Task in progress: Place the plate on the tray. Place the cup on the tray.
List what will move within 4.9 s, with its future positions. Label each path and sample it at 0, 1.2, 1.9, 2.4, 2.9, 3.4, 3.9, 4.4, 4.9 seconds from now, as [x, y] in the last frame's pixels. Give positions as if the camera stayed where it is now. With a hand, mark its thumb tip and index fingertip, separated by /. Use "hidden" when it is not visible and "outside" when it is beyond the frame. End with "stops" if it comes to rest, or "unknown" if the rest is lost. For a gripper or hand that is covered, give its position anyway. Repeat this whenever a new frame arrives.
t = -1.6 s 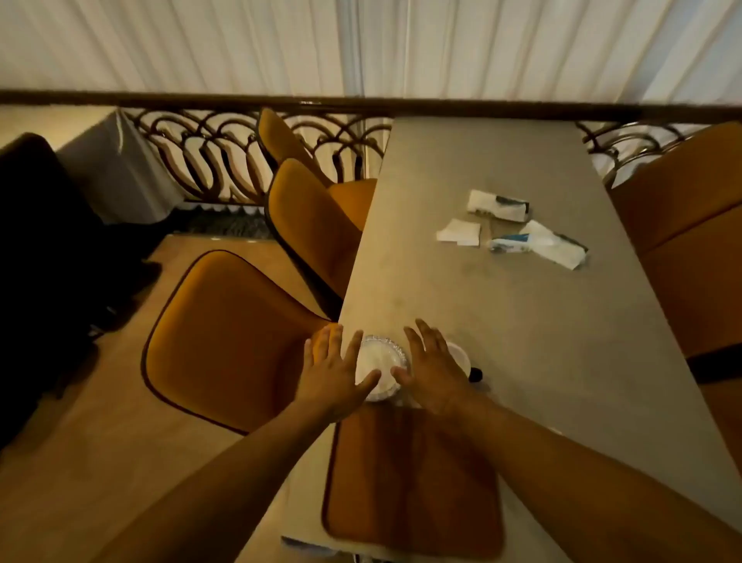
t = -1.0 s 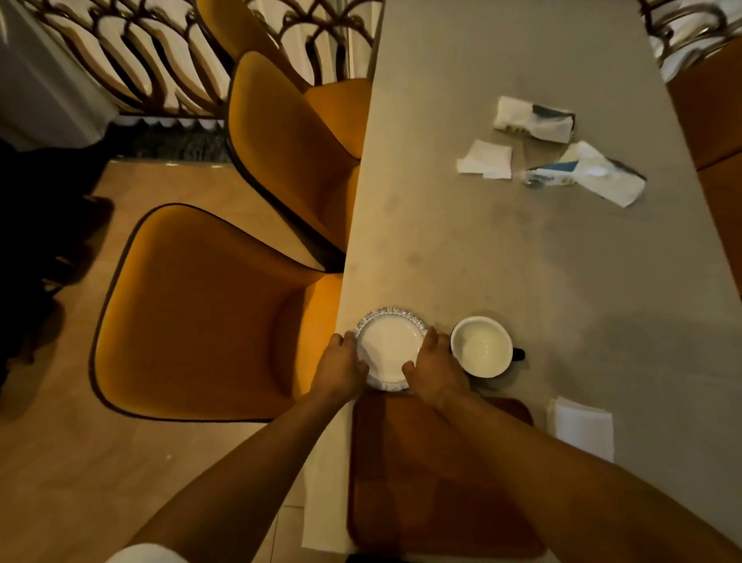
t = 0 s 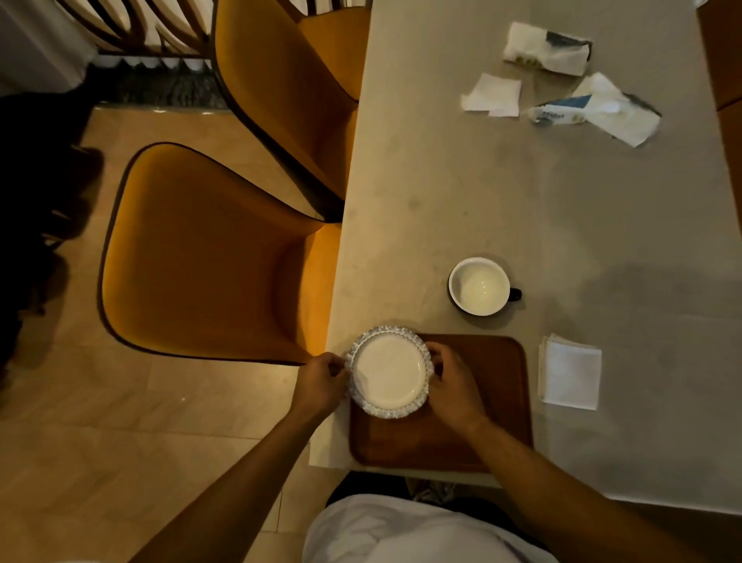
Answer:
white cup with dark handle: [480, 287] [480, 287] [480, 285] [479, 294] [491, 352] [492, 356] [503, 358] stops
left hand: [347, 369]/[347, 366] [342, 372]/[350, 363] [471, 285]/[453, 271] [460, 305]/[456, 283] [471, 363]/[472, 337] [467, 365]/[466, 339] [477, 367]/[484, 341] [478, 358]/[475, 338] [564, 354]/[565, 329]
right hand: [423, 375]/[423, 346] [424, 376]/[424, 348] [507, 292]/[515, 272] [511, 304]/[504, 276] [519, 359]/[513, 330] [518, 363]/[514, 336] [527, 366]/[522, 336] [529, 362]/[530, 335] [589, 390]/[607, 386]

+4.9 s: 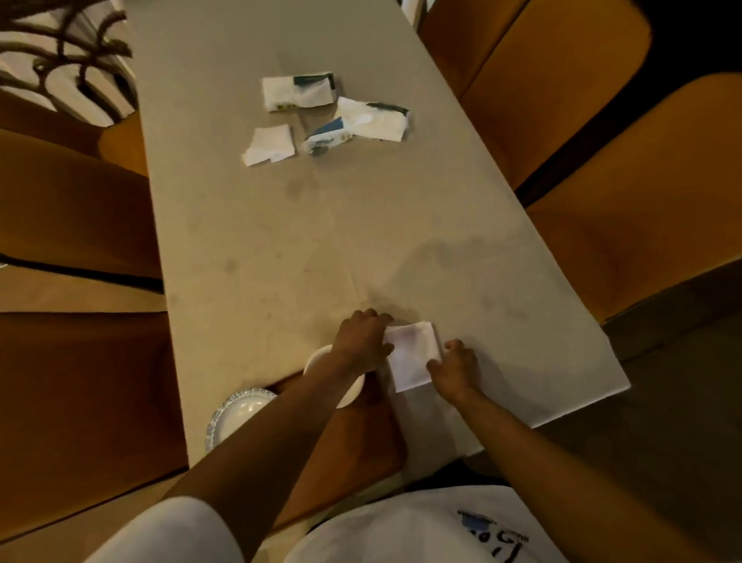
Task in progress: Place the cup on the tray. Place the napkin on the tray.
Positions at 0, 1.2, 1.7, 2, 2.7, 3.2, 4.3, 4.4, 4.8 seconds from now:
folded white napkin: [413, 355] [407, 339] [343, 423] [342, 461] [354, 445] [352, 449] [358, 448] [358, 448] [346, 451]
left hand: [388, 345]/[387, 321] [388, 325]/[375, 312] [317, 428]/[314, 418] [314, 467]/[311, 455] [330, 475]/[324, 437] [338, 473]/[321, 427] [346, 479]/[324, 421] [346, 477]/[324, 420] [305, 478]/[301, 470]
right hand: [429, 363]/[448, 350] [426, 340]/[421, 324] [367, 413]/[355, 396] [371, 449]/[362, 434] [390, 437]/[381, 419] [387, 459]/[368, 408] [388, 468]/[374, 403] [389, 467]/[374, 404] [343, 447]/[337, 437]

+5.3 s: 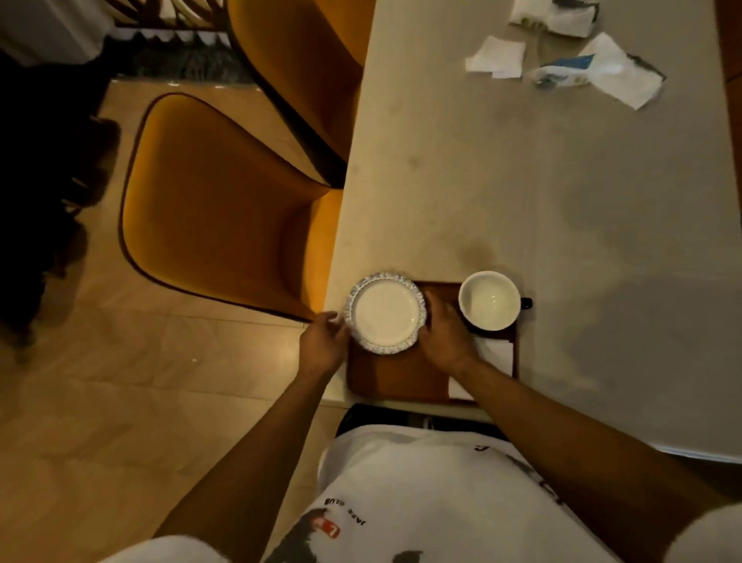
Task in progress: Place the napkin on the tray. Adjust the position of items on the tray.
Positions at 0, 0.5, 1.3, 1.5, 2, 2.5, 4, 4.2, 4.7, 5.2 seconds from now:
white plate with patterned rim: [385, 312] [385, 312] [384, 343] [383, 351] [384, 360] [384, 360] [396, 363] stops
white cup with dark handle: [489, 301] [489, 301] [489, 301] [489, 301] [489, 301] [489, 301] [475, 298] [462, 298] [441, 302] [439, 305]
left hand: [349, 326]/[338, 318] [350, 320]/[348, 310] [349, 350]/[347, 341] [349, 359]/[346, 350] [346, 369]/[346, 361] [349, 369]/[348, 360] [447, 304]/[455, 279] [430, 304]/[440, 280] [414, 307]/[418, 282] [413, 307]/[418, 284]
right hand: [420, 325]/[425, 293] [416, 316]/[419, 292] [420, 348]/[419, 322] [422, 355]/[419, 329] [421, 363]/[417, 337] [422, 361]/[417, 335] [500, 306]/[500, 278] [485, 307]/[482, 280] [461, 312]/[460, 283] [458, 313]/[461, 284]

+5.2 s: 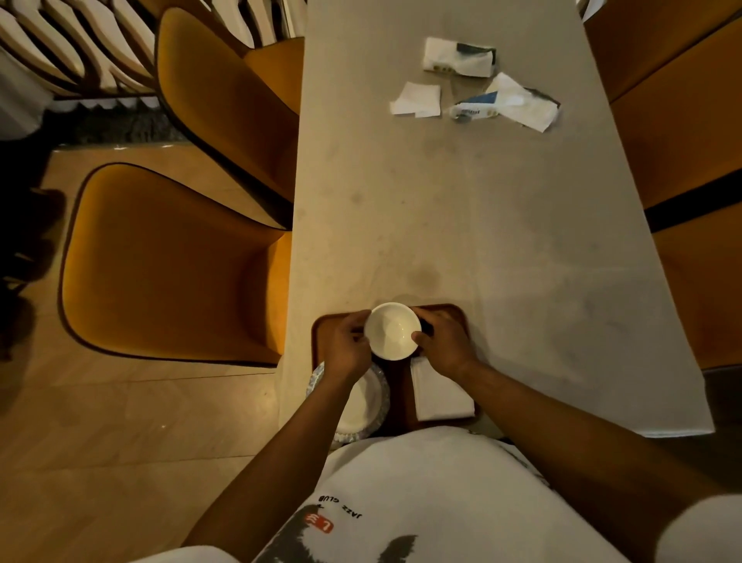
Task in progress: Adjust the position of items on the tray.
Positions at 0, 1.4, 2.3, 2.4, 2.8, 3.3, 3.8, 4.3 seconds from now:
folded white napkin: [441, 391] [443, 372] [438, 370] [437, 370] [436, 369] [435, 368] [431, 381] [432, 382]
left hand: [367, 339]/[368, 315] [476, 421]/[446, 377] [452, 430]/[430, 391] [454, 429]/[431, 390] [453, 422]/[432, 386] [455, 423]/[436, 390] [399, 416]/[399, 389] [374, 428]/[346, 387]
right hand: [411, 337]/[410, 309] [453, 379]/[446, 357] [446, 407]/[448, 363] [445, 410]/[448, 363] [442, 409]/[445, 355] [445, 406]/[447, 352] [446, 397]/[447, 357] [418, 415]/[428, 375]

